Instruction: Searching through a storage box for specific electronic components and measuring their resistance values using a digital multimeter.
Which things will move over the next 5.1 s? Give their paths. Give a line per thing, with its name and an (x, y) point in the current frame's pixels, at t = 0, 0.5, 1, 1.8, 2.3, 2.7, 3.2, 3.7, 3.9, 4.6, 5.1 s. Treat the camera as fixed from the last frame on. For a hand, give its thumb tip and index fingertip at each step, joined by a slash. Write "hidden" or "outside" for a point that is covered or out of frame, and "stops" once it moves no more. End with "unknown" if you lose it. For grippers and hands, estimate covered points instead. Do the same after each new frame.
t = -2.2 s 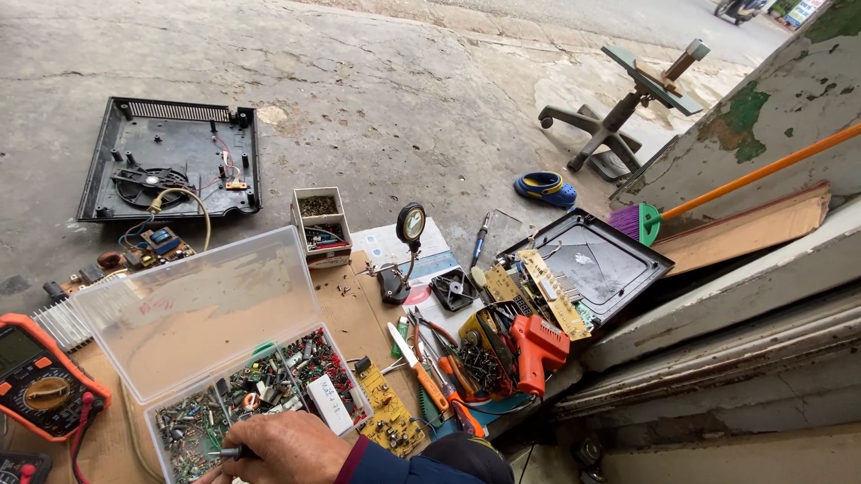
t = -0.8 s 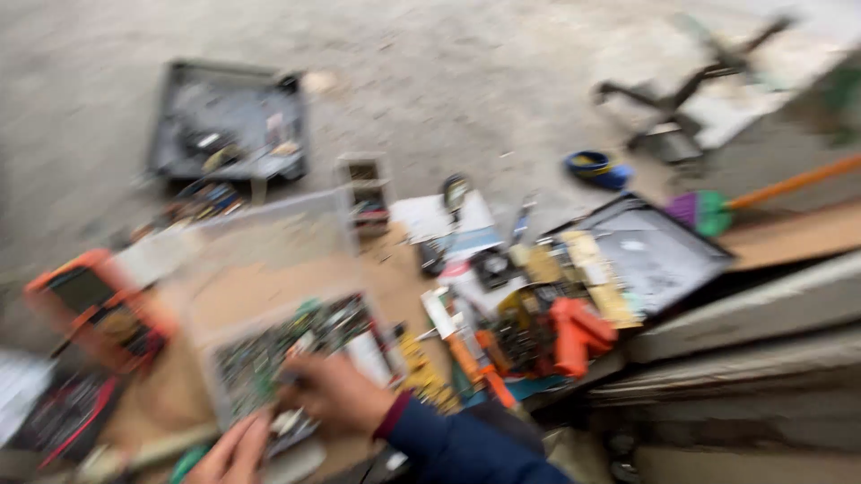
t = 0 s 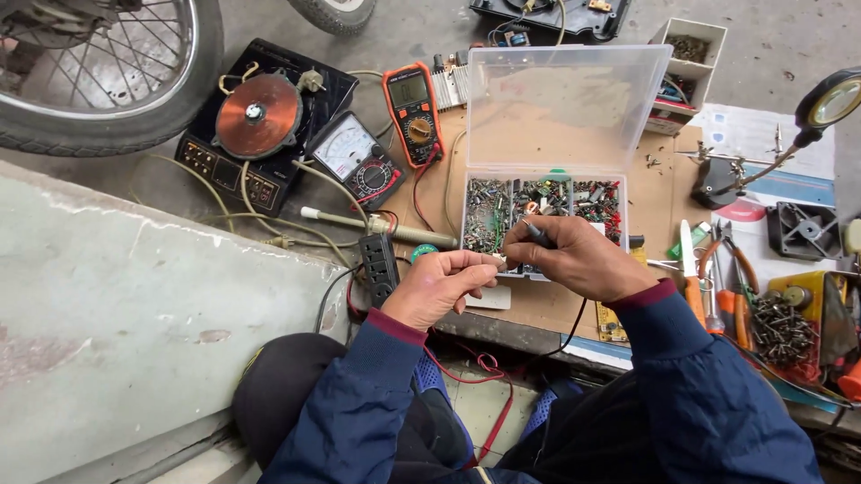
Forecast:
black multimeter probe: (541, 237) (536, 245) (536, 246) (564, 226) (500, 267) (503, 265) (502, 266) (502, 267) (503, 266) (504, 274) (506, 275)
red multimeter probe: (475, 288) (460, 302) (460, 301) (453, 287) (456, 282) (463, 282) (465, 281) (464, 283) (466, 282) (466, 291) (469, 290)
left hand: (491, 272)/(494, 263) (488, 273)/(489, 265) (486, 276)/(489, 267) (468, 257)/(471, 250) (466, 250)/(468, 245) (473, 250)/(475, 246) (473, 250)/(474, 246) (474, 252)/(474, 247) (474, 251)/(477, 249) (475, 258)/(480, 252) (477, 259)/(482, 253)
right hand: (511, 249)/(509, 263) (504, 258)/(503, 270) (502, 258)/(499, 268) (562, 180)/(539, 181) (497, 243)/(486, 231) (502, 240)/(491, 231) (499, 240)/(489, 230) (501, 242)/(490, 229) (505, 243)/(492, 228) (508, 254)/(495, 235) (509, 253)/(497, 235)

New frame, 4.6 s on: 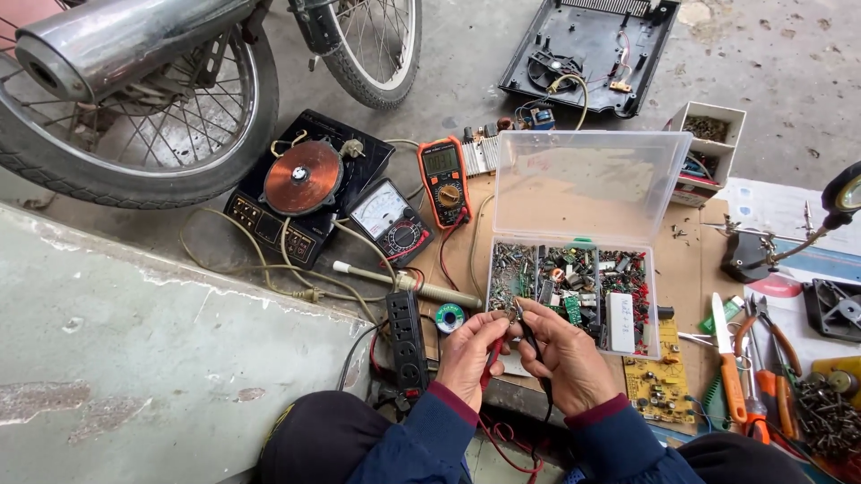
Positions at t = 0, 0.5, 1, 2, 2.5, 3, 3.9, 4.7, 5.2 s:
left hand: (500, 322)/(505, 316) (502, 323)/(507, 316) (502, 323)/(506, 316) (501, 328)/(507, 322) (506, 330)/(512, 327) (503, 330)/(509, 333) stops
right hand: (534, 319)/(520, 299) (534, 319)/(522, 300) (533, 318)/(520, 299) (533, 326)/(524, 308) (534, 330)/(524, 312) stops

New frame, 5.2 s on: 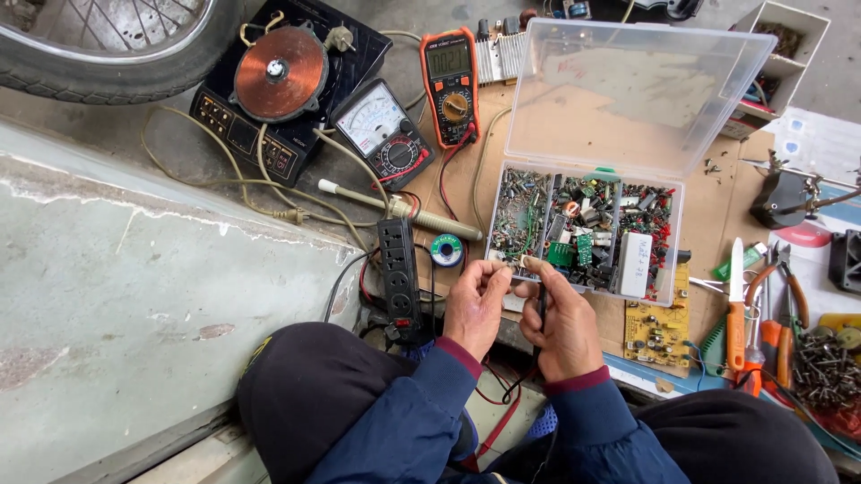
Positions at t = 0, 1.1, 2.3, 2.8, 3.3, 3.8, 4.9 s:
black multimeter probe: (542, 298) (559, 276) (549, 269) stops
red multimeter probe: (482, 286) (513, 275) hidden hidden hidden hidden hidden
small resistor: (514, 265) (533, 258) hidden hidden hidden hidden hidden
left hand: (508, 272)/(508, 274) (526, 272)/(521, 266) (506, 211)/(499, 179) (513, 235)/(505, 220) (521, 241)/(520, 192) (514, 232)/(503, 190) (517, 232)/(511, 218)

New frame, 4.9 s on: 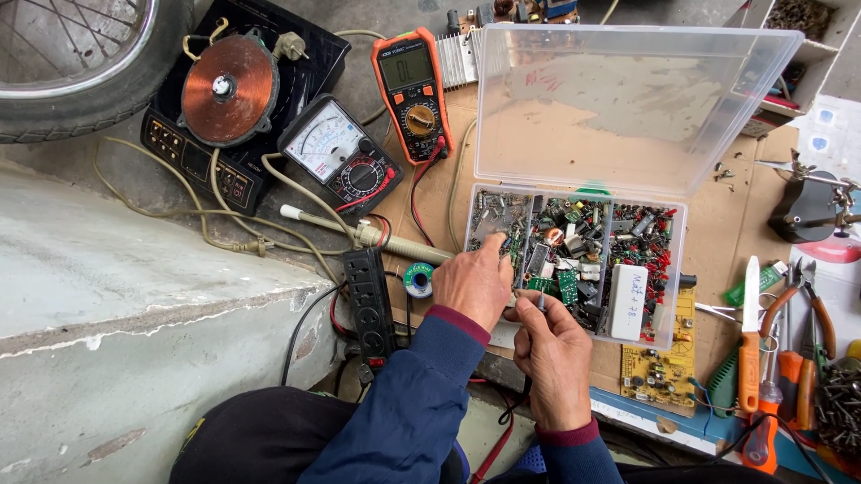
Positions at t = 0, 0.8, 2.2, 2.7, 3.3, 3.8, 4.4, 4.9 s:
black multimeter probe: (540, 311) (534, 308) (531, 308) (534, 318) (520, 330) (524, 329) (519, 331) (517, 328)
red multimeter probe: hidden (485, 236) hidden (463, 242) (438, 285) (442, 266) (456, 276) (462, 278)
small resistor: hidden hidden hidden hidden (500, 285) (487, 262) (500, 264) (500, 267)
left hand: (502, 259)/(495, 240) (484, 243)/(488, 222) (498, 214)/(489, 211) (492, 235)/(491, 238) (486, 277)/(481, 273) (478, 259)/(476, 256) (490, 271)/(492, 267) (486, 273)/(493, 265)
right hand: (524, 305)/(519, 294) (522, 301)/(514, 288) (521, 302)/(512, 289) (547, 294)/(518, 278) (526, 297)/(518, 272) (531, 299)/(523, 273) (521, 298)/(514, 271) (517, 300)/(510, 276)

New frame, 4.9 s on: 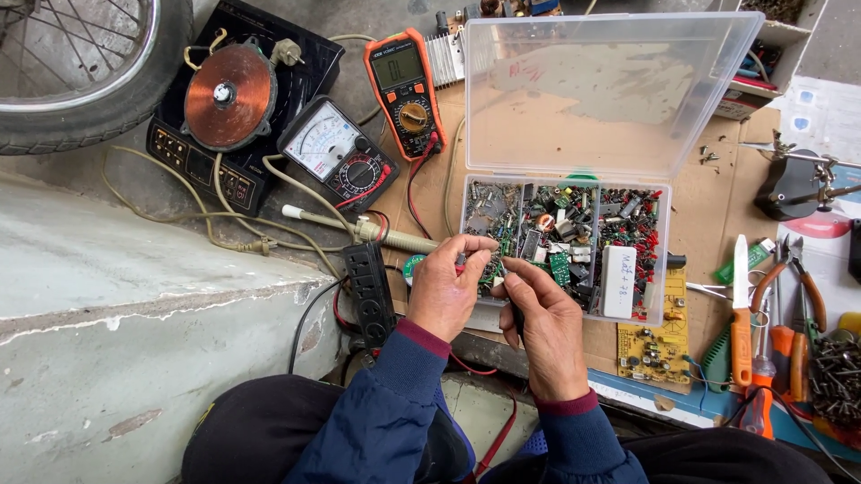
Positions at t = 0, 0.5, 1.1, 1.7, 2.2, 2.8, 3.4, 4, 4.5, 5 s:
black multimeter probe: (515, 309) (515, 307) (515, 308) (512, 309) (516, 303) (521, 296) (519, 297) (515, 300) (516, 309) (513, 332)
red multimeter probe: (460, 263) (462, 264) (463, 263) (466, 259) (463, 267) (477, 290) (484, 291) (479, 298) (481, 308) (479, 326)
small resistor: (496, 251) (496, 253) (492, 255) (490, 257) (505, 267) (510, 256) (506, 256) (500, 258) (499, 265) (498, 283)
left hand: (483, 257)/(490, 250) (485, 262)/(489, 241) (480, 258)/(489, 229) (477, 260)/(489, 227) (467, 228)/(469, 221) (482, 257)/(495, 244) (494, 254)/(497, 245) (486, 262)/(495, 251) (490, 271)/(497, 260) (484, 289)/(490, 276)
right hand: (514, 282)/(507, 260) (515, 282)/(505, 262) (511, 283)/(502, 266) (511, 284)/(499, 268) (519, 282)/(506, 262) (529, 279)/(516, 257) (528, 279)/(515, 259) (523, 286)/(507, 268) (521, 292)/(507, 273) (520, 317)/(508, 291)

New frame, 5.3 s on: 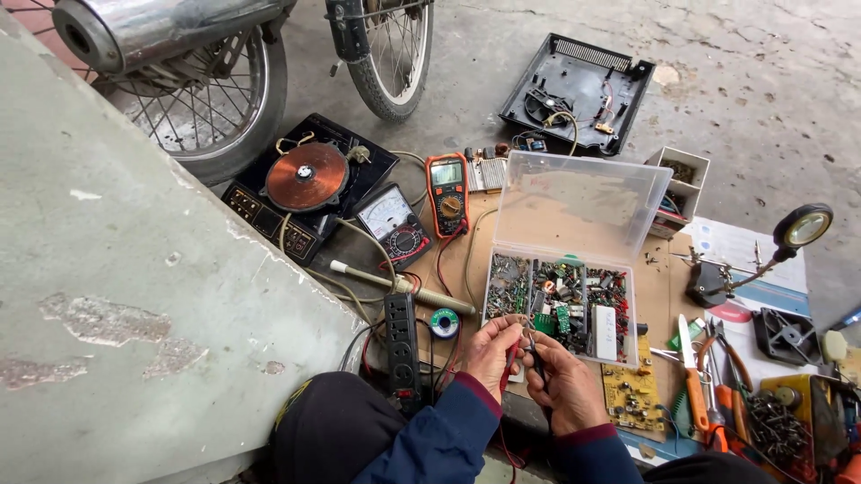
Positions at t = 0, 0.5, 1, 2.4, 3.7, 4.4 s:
black multimeter probe: (538, 363) (533, 354) (544, 358) (576, 345) (624, 342) (703, 284)
red multimeter probe: (510, 358) (504, 345) (482, 295) (556, 291) (499, 266) (517, 280)
small resistor: (525, 325) (517, 315) (498, 279) hidden hidden hidden
left hand: (516, 327)/(520, 320) (509, 320)/(512, 314) (493, 282)/(493, 283) (560, 290)/(559, 274) (519, 262)/(519, 268) (544, 277)/(543, 276)
right hand: (544, 350)/(529, 332) (538, 337)/(524, 323) (549, 336)/(535, 321) (577, 331)/(572, 318) (620, 332)/(611, 316) (686, 278)/(671, 270)

